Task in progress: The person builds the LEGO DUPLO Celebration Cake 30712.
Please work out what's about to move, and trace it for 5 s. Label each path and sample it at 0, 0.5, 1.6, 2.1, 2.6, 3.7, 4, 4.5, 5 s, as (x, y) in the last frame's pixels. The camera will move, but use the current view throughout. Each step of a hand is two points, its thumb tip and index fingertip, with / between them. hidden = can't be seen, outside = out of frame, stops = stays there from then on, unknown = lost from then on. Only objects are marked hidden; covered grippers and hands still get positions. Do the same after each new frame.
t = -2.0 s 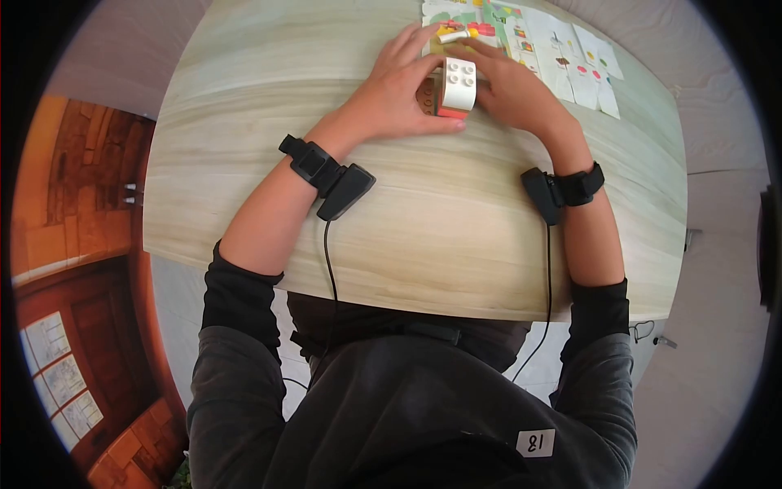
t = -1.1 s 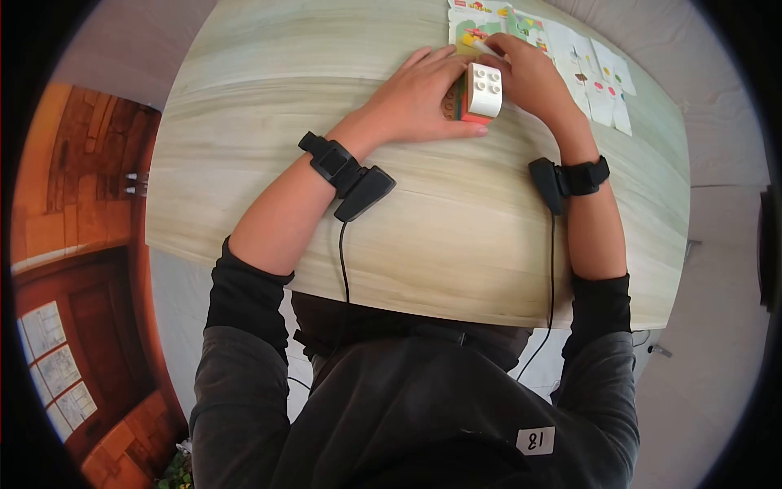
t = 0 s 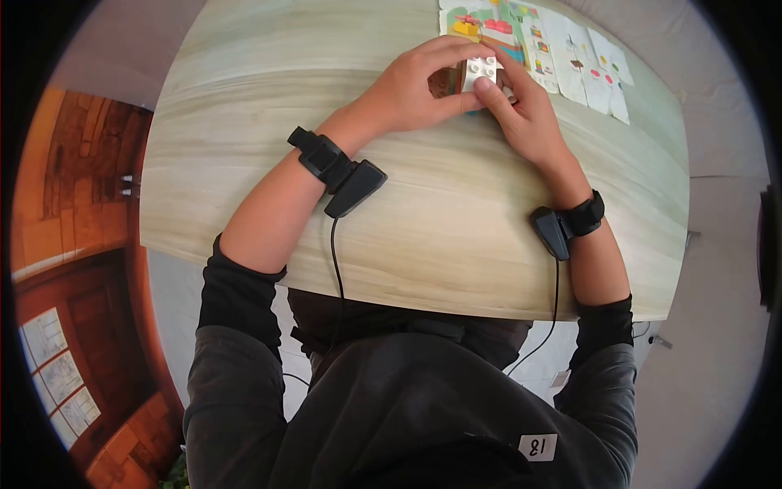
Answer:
multicolored brick stack with white curved top: (478, 76) (481, 77) (488, 87) (502, 81) (501, 81) (488, 79) (490, 82) stops
brown DUPLO plate: (440, 83) (440, 83) (440, 83) (465, 94) (471, 87) hidden hidden hidden hidden
left hand: (478, 97)/(493, 53) (474, 104)/(486, 54) (430, 80)/(452, 42) (459, 95)/(468, 76) (466, 101)/(466, 66) (462, 114)/(473, 56) (467, 115)/(480, 54) (467, 119)/(490, 53) (471, 117)/(503, 68)
right hand: (478, 78)/(483, 47) (475, 81)/(491, 50) (470, 112)/(489, 56) (481, 98)/(498, 56) (479, 99)/(496, 58) (469, 104)/(485, 62) (466, 107)/(487, 63) (470, 112)/(490, 71) (467, 111)/(489, 72)

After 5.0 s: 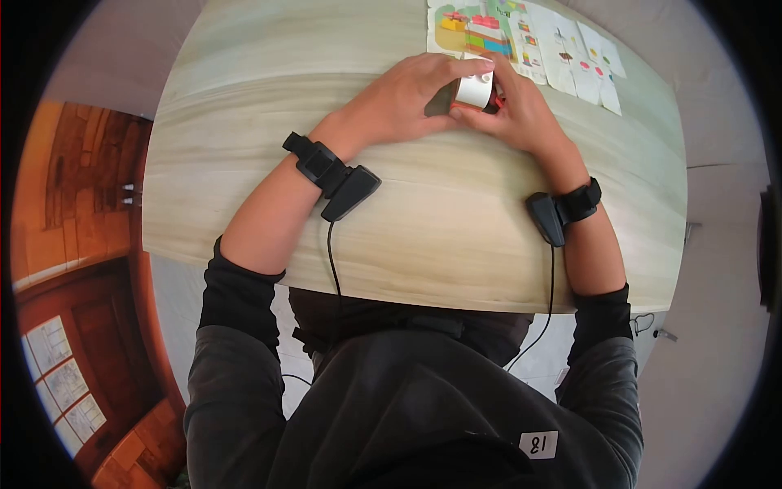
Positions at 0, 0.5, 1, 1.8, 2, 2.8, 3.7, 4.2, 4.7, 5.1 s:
pink flower piece: (499, 103) hidden hidden hidden (517, 90) (499, 46) (480, 70) (471, 69) (470, 60) (464, 62)
left hand: (459, 115)/(486, 65) (474, 111)/(483, 59) (464, 79)/(466, 49) (465, 75)/(462, 53) (465, 76)/(460, 54) (466, 80)/(470, 60) (466, 85)/(462, 59) (466, 86)/(464, 55) (465, 77)/(463, 42) (468, 78)/(465, 39)
right hand: (454, 109)/(475, 69) (468, 87)/(477, 47) (476, 77)/(479, 48) (472, 80)/(478, 53) (511, 59)/(499, 42) (507, 46)/(504, 26) (488, 77)/(478, 59) (484, 80)/(474, 65) stops

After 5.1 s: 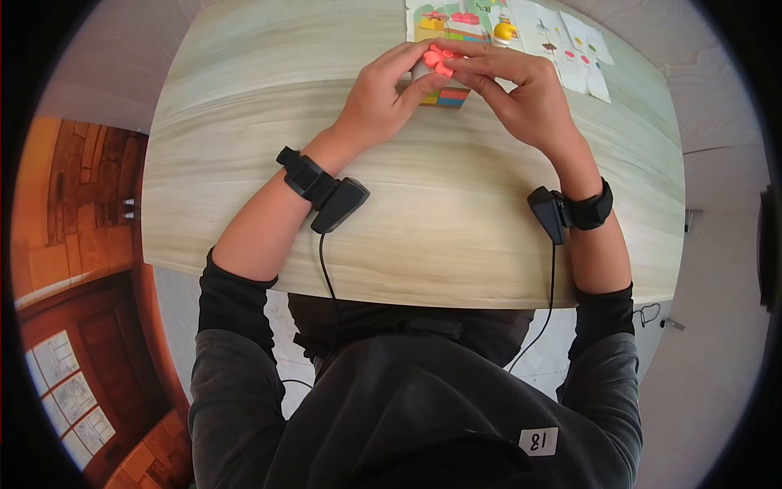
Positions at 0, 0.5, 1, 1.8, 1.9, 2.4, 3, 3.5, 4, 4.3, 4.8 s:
pink flower piece: (440, 60) (447, 60) (447, 60) (449, 63) (449, 65) (449, 65) (450, 65) (448, 59) (456, 66) stops
white toy candle with yellow flame: (502, 35) (545, 11) (503, 17) (468, 41) (466, 42) (466, 36) (465, 51) (468, 51) (464, 48) stops
left hand: (446, 75)/(441, 37) (447, 80)/(442, 47) (447, 79)/(445, 47) (450, 74)/(453, 45) (451, 74)/(454, 46) (450, 80)/(452, 45) (456, 81)/(451, 48) (445, 82)/(441, 56) (453, 100)/(445, 64) (451, 96)/(444, 62) (402, 69)/(390, 82)
right hand: (461, 74)/(447, 58) (531, 49)/(510, 8) (505, 48)/(500, 9) (467, 61)/(472, 9) (467, 60)/(474, 5) (468, 55)/(465, 4) (462, 55)/outside (457, 69)/(472, 1) (449, 106)/(453, 63) (457, 115)/(464, 62) (498, 84)/(519, 107)

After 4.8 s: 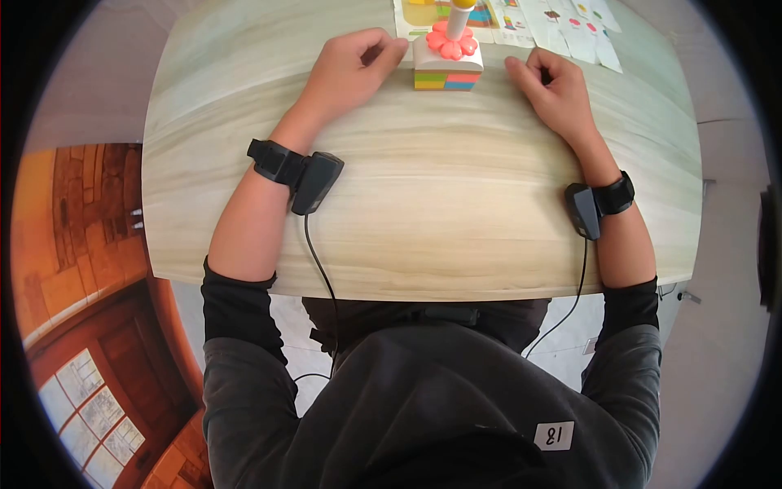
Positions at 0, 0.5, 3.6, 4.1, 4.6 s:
left hand: (399, 45)/(388, 60) (410, 51)/(397, 61) (415, 53)/(404, 59) stops

